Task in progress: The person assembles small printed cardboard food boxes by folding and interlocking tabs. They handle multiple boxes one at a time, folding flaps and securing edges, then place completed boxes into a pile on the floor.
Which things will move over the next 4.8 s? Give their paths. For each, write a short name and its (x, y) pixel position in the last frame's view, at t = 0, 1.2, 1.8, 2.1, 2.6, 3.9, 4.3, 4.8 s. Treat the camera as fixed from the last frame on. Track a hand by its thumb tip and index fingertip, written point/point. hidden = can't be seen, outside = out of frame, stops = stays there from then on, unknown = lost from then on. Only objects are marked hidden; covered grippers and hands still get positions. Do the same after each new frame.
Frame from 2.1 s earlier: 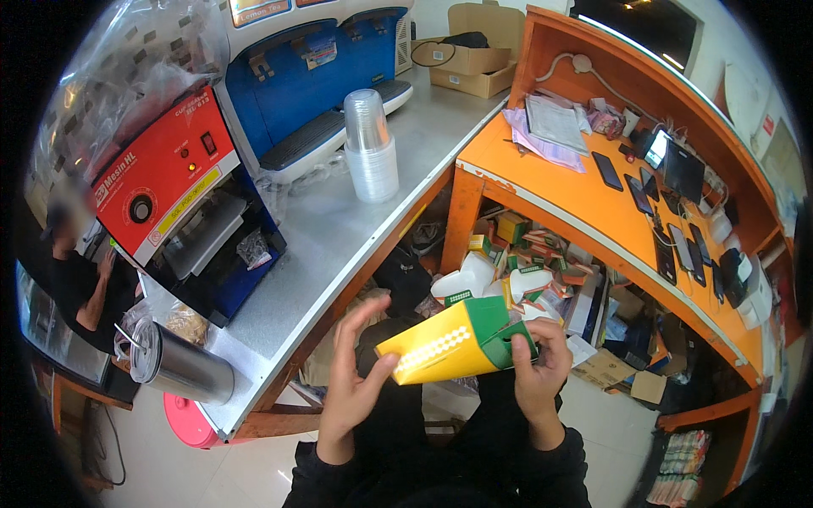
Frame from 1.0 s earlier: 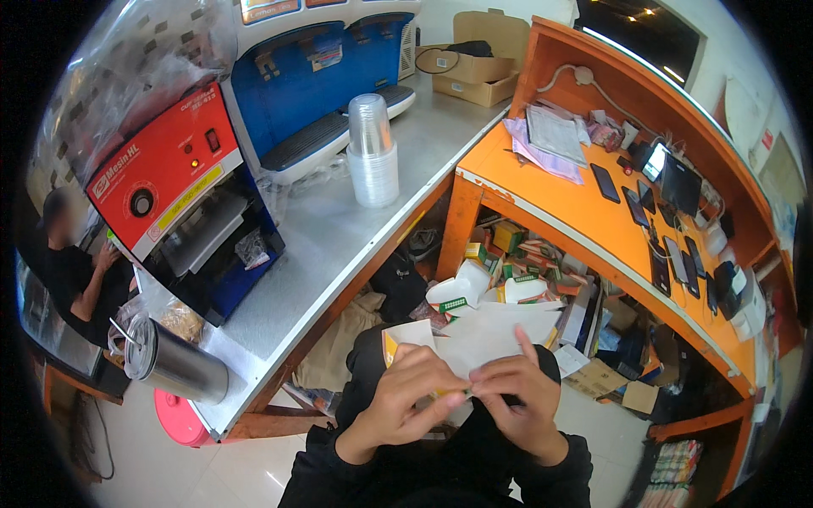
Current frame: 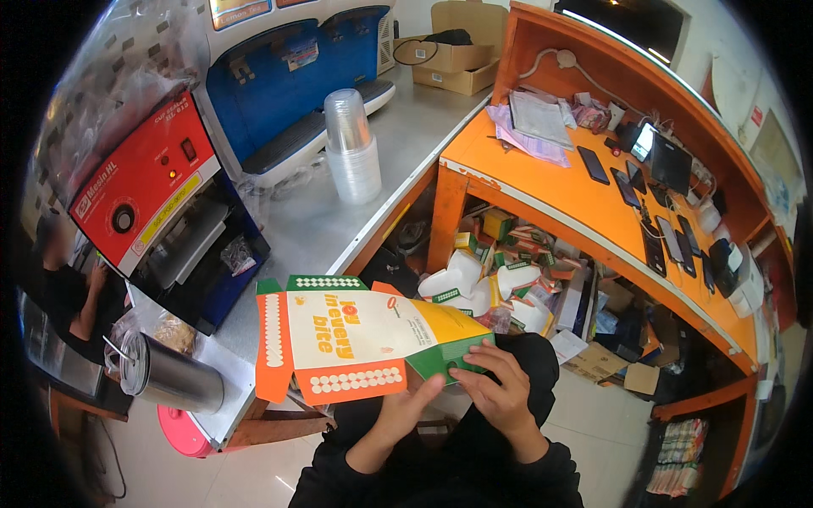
printed cardboard food box: (368, 337) (378, 347) (425, 330) (424, 331) (413, 328) (458, 344) (442, 346) (453, 363)
left hand: (437, 380)/(421, 338) (435, 374)/(417, 350) (407, 370)/(403, 342) (410, 354)/(405, 334) (404, 371)/(399, 342) (439, 358)/(433, 361) (459, 394)/(455, 393) (440, 376)/(426, 378)
right hand: (462, 376)/(457, 370) (443, 391)/(449, 359) (509, 343)/(512, 338) (497, 383)/(507, 386) (484, 388)/(495, 382) (465, 383)/(467, 379) (466, 398)/(470, 388) (461, 390)/(451, 382)

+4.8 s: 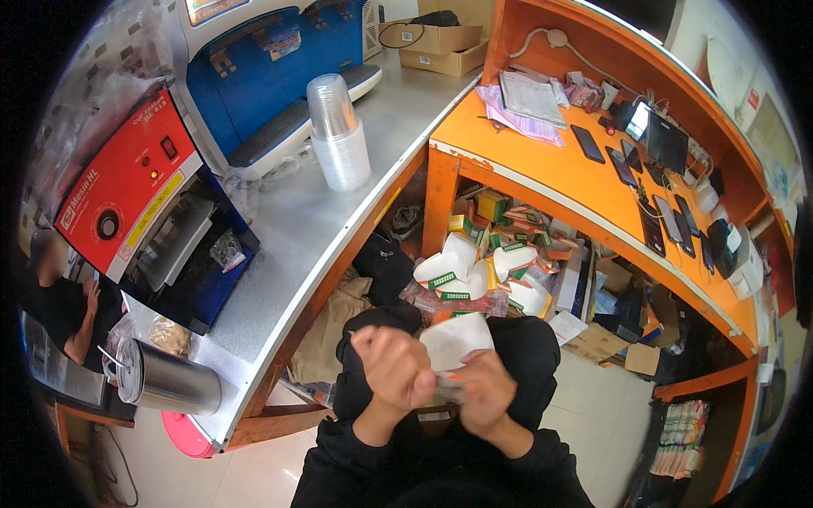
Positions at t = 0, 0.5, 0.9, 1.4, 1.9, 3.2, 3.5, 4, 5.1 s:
printed cardboard food box: (451, 349) (438, 354) (422, 360) (423, 353) (410, 340) (455, 324) stops
left hand: (436, 366)/(422, 369) (440, 341)/(439, 328) (437, 340)/(430, 339) (451, 351)/(455, 340) (441, 348)/(434, 336) (315, 281)/(307, 245) (317, 277)/(311, 238) (367, 307)/(365, 277) (425, 403)/(428, 393)
right hand: (459, 379)/(449, 371) (470, 374)/(466, 336) (471, 355)/(471, 344) (475, 347)/(483, 345) (446, 359)/(448, 329) (601, 237)/(619, 214) (599, 233)/(615, 210) (507, 441)/(507, 446) (481, 473)/(479, 475)

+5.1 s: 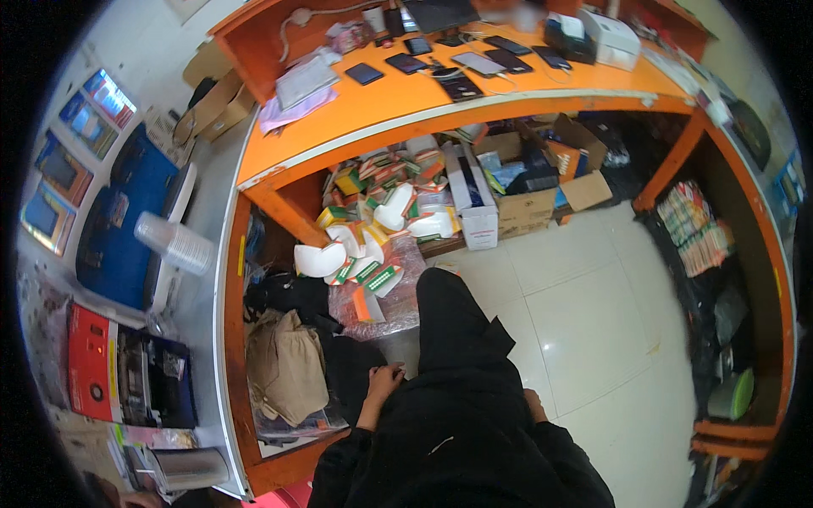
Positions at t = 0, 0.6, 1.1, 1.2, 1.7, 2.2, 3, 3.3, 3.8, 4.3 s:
printed cardboard food box: (376, 293) (376, 293) (376, 293) (376, 293) (376, 293) (376, 293) (396, 299) (405, 291) (380, 315) (396, 315)
brown wicker stool: (419, 382) (419, 382) (419, 382) (424, 406) (464, 428) stops
left hand: (405, 373)/(403, 363) (421, 368)/(420, 361) (378, 422)/(393, 434) (408, 436)/(431, 443) (511, 359)/(500, 367) (545, 365)/(541, 361) (416, 288)/(384, 297) (438, 291)/(406, 290) (375, 335)/(362, 328) (379, 330)/(380, 317)
right hand: (516, 395)/(518, 398) (523, 377)/(528, 376) (518, 302)/(517, 302) (519, 279)/(518, 281) (550, 295)/(542, 294) (579, 265)/(581, 271) (403, 278)/(396, 273) (406, 294)/(393, 280) (456, 249)/(454, 249) (466, 269)/(468, 268)

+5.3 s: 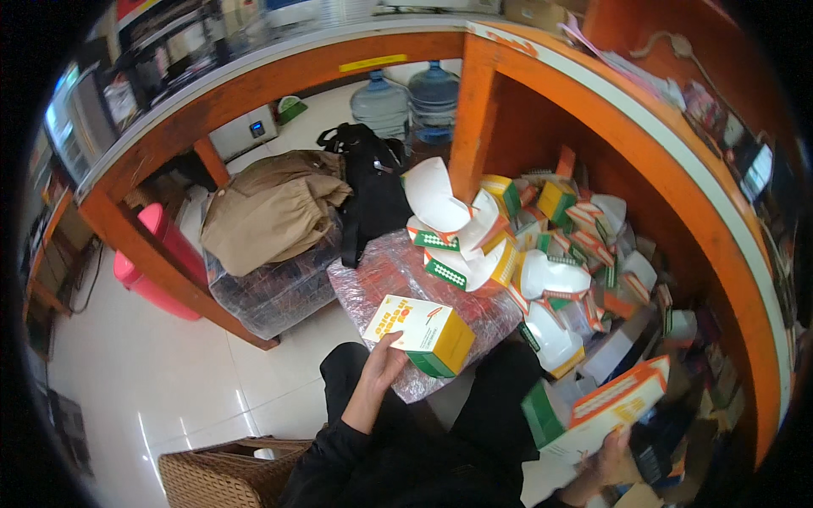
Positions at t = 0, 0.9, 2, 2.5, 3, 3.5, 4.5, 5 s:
printed cardboard food box: (419, 334) (430, 349) (415, 327) (415, 327) (406, 320) (390, 324) (402, 317) (402, 317)
printed cardboard food box: (597, 409) (636, 276) stops
printed cardboard food box: (473, 268) (473, 268) (473, 268) (493, 268) (481, 330) (476, 316) stops
left hand: (398, 332)/(404, 318) (417, 351)/(419, 335) (422, 334)/(418, 308) (425, 331)/(416, 306) (423, 334)/(427, 307) (420, 328)/(417, 304) (470, 325)/(467, 296) (471, 327)/(468, 298)
right hand: (613, 430)/(612, 407) (478, 332)/(480, 305) (452, 341)/(434, 315) (496, 290)/(499, 265) (502, 333)/(502, 322) (489, 328)/(496, 318) (515, 314)/(535, 306) (501, 296)/(504, 287)

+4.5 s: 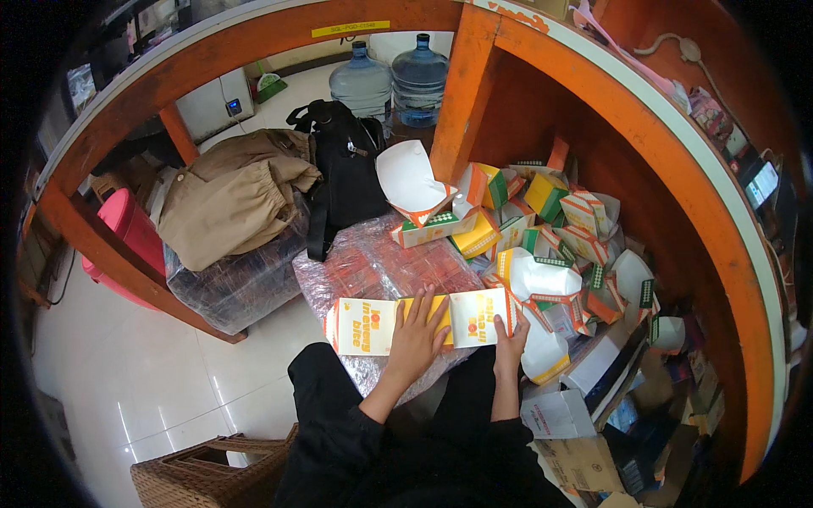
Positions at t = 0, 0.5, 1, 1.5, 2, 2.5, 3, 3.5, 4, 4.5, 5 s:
printed cardboard food box: (460, 319) (460, 324) (456, 330) (444, 339) (476, 351) (476, 351) (476, 351) (476, 351) (476, 351) hidden hidden
printed cardboard food box: (540, 277) (540, 277) (539, 280) (527, 299) (397, 293) (399, 320) (392, 327) (391, 330) (385, 334) (360, 332) (360, 332)
printed cardboard food box: hidden hidden hidden (515, 264) (515, 264) (515, 264) (515, 264) (515, 264) (539, 233) (471, 312) (491, 310)
left hand: (448, 328)/(445, 296) (449, 330)/(446, 299) (453, 336)/(451, 301) (421, 320)/(436, 283) (411, 304)/(407, 288) (403, 325)/(383, 312) (377, 326)/(382, 295) (454, 299)/(449, 276) (435, 288)/(459, 291) (457, 309)/(457, 292) (377, 281)/(419, 266)
right hand: (497, 316)/(518, 307) (482, 297)/(486, 287) (497, 287)/(513, 269) (570, 276)/(565, 260) (426, 265)/(431, 214) (451, 306)/(460, 286) (433, 324)/(449, 293) (448, 308)/(455, 287) (540, 253)/(539, 242) (530, 329)/(526, 305) (528, 305)/(514, 284)

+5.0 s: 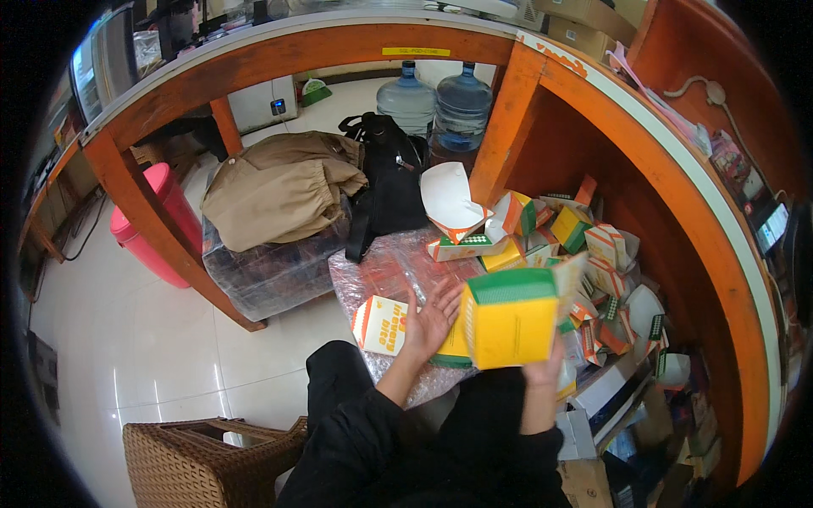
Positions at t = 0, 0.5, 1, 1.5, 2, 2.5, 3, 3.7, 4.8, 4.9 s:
printed cardboard food box: (518, 315) (481, 332) (471, 335) (474, 336) (473, 340) (471, 352) stops
printed cardboard food box: (466, 245) (466, 245) (466, 245) (466, 245) (485, 238) (460, 280) (464, 289) (466, 288) (482, 304) (487, 294)
left hand: (409, 287)/(449, 279) (445, 294)/(436, 267) (478, 327)/(471, 299) (478, 329)/(488, 301) (482, 317)/(470, 283) (455, 306)/(459, 295) (446, 297)/(449, 289) (456, 306)/(460, 295) (469, 323)/(475, 313) (476, 324)/(480, 317)
right hand: (547, 323)/(535, 303) (477, 347)/(481, 336) (509, 315)/(523, 292) (487, 308)/(495, 294) (490, 256)/(494, 248) (515, 301)/(521, 279) (506, 314)/(513, 310) (516, 318)/(519, 313) (513, 325)/(513, 311) (524, 313)/(524, 296)

